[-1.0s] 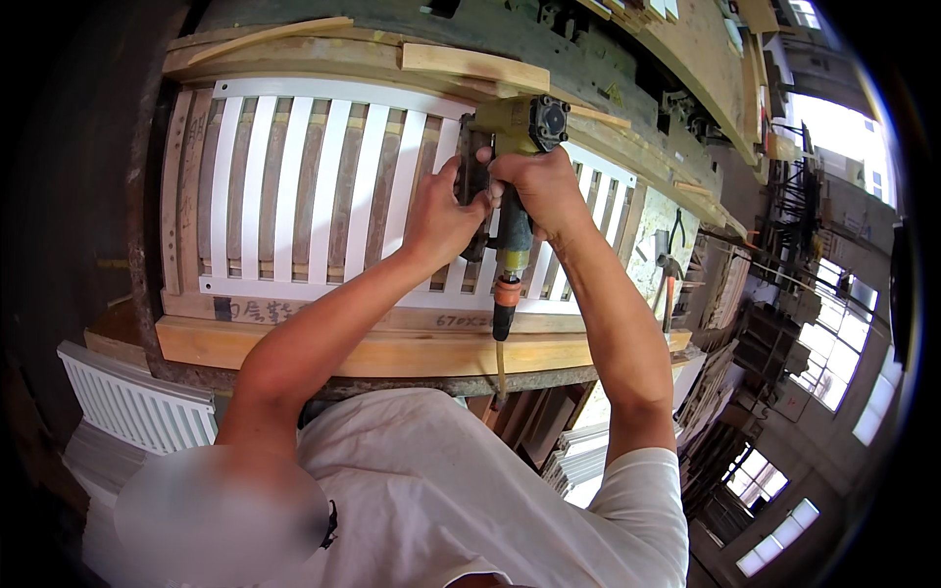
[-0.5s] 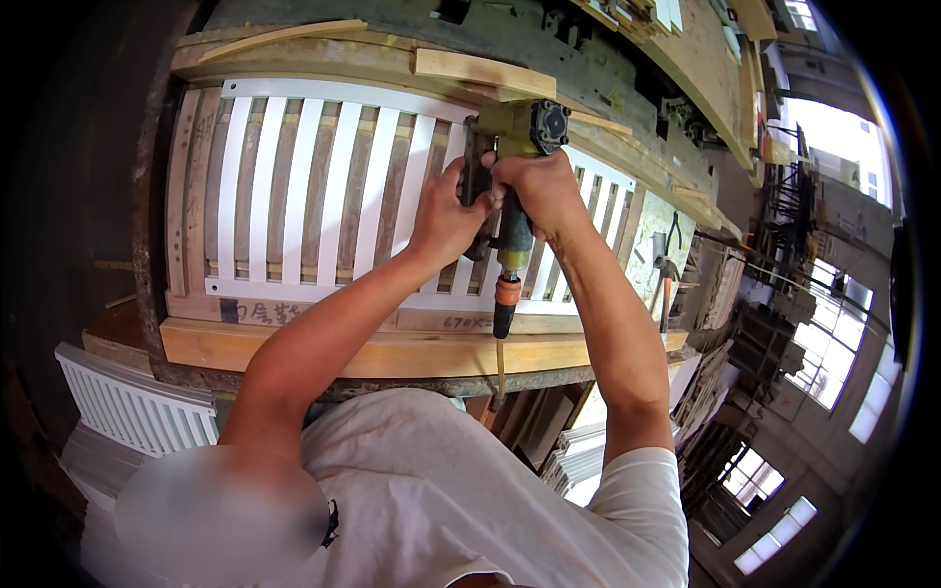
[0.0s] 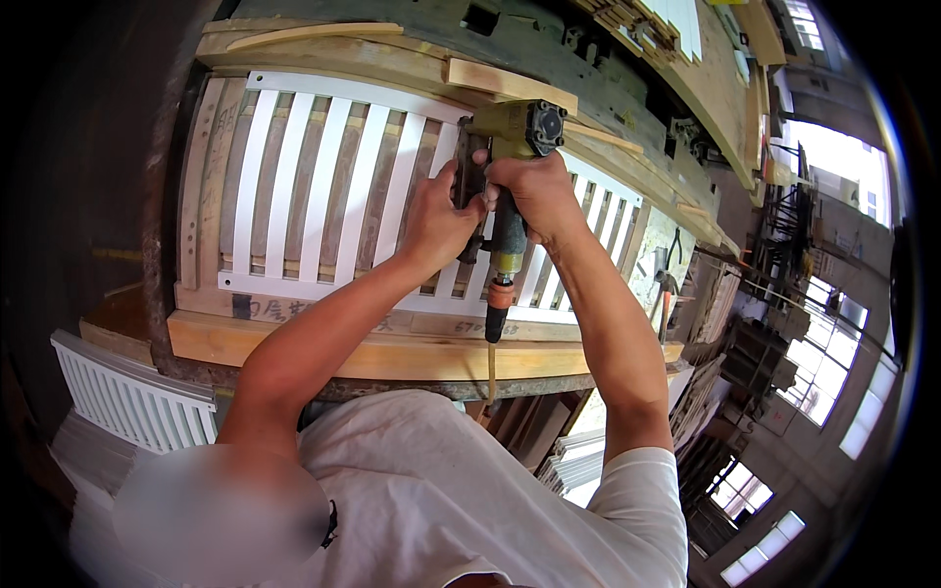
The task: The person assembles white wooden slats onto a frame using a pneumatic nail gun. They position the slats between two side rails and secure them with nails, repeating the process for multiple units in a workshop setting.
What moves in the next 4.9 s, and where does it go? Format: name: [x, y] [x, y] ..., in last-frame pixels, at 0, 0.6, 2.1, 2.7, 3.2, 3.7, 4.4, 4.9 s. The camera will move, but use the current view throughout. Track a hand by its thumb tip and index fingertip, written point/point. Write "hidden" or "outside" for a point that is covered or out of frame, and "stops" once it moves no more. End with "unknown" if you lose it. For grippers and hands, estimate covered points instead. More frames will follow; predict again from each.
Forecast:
green pneumatic nail gun: [504, 165] [477, 150] [431, 134] [399, 119] [366, 108] [355, 104] [320, 92] [321, 99]
left hand: [485, 197]/[484, 177] [465, 186]/[457, 155] [427, 174]/[419, 144] [402, 164]/[388, 133] [377, 144]/[356, 120] [368, 139]/[349, 123] [336, 132]/[317, 110] [339, 139]/[322, 122]
right hand: [487, 163]/[486, 165] [460, 158]/[452, 147] [405, 145]/[402, 135] [366, 123]/[373, 135] [338, 120]/[338, 120] [327, 117]/[335, 122] [284, 109]/[293, 112] [283, 116]/[297, 124]

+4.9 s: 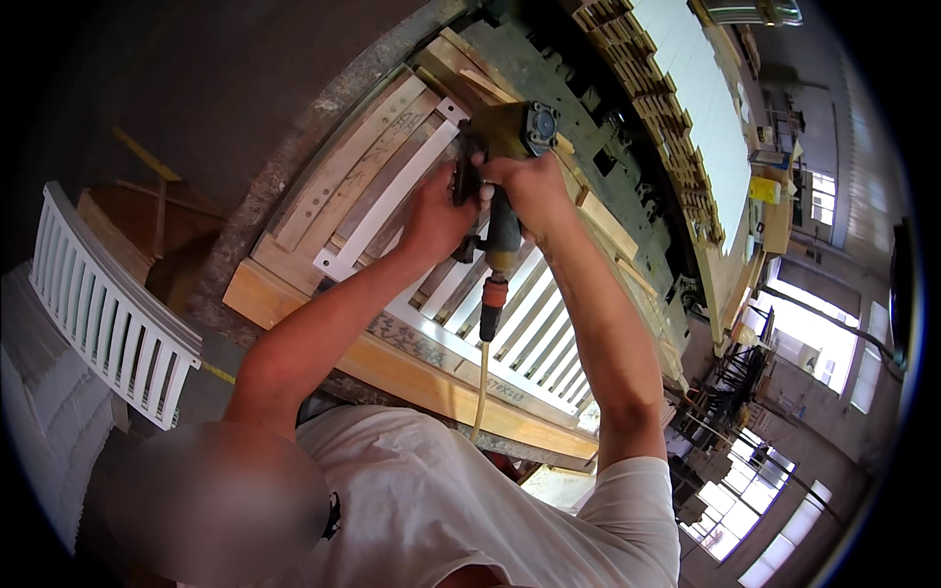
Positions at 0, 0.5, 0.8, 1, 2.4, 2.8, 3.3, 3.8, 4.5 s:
green pneumatic nail gun: [500, 163] [560, 365] [567, 434] [572, 442] [567, 431] [561, 429] [554, 425] [550, 422] [542, 419]
left hand: [483, 197]/[475, 173] [535, 370]/[536, 350] [547, 432]/[552, 414] [551, 443]/[553, 425] [540, 429]/[546, 416] [538, 431]/[541, 411] [531, 429]/[535, 406] [526, 429]/[528, 398] [516, 427]/[516, 391]
right hand: [481, 162]/[484, 174] [559, 368]/[560, 357] [572, 431]/[573, 424] [577, 440]/[575, 435] [573, 436]/[571, 425] [562, 431]/[563, 425] [555, 427]/[556, 422] [551, 426]/[552, 418] [541, 422]/[542, 413]

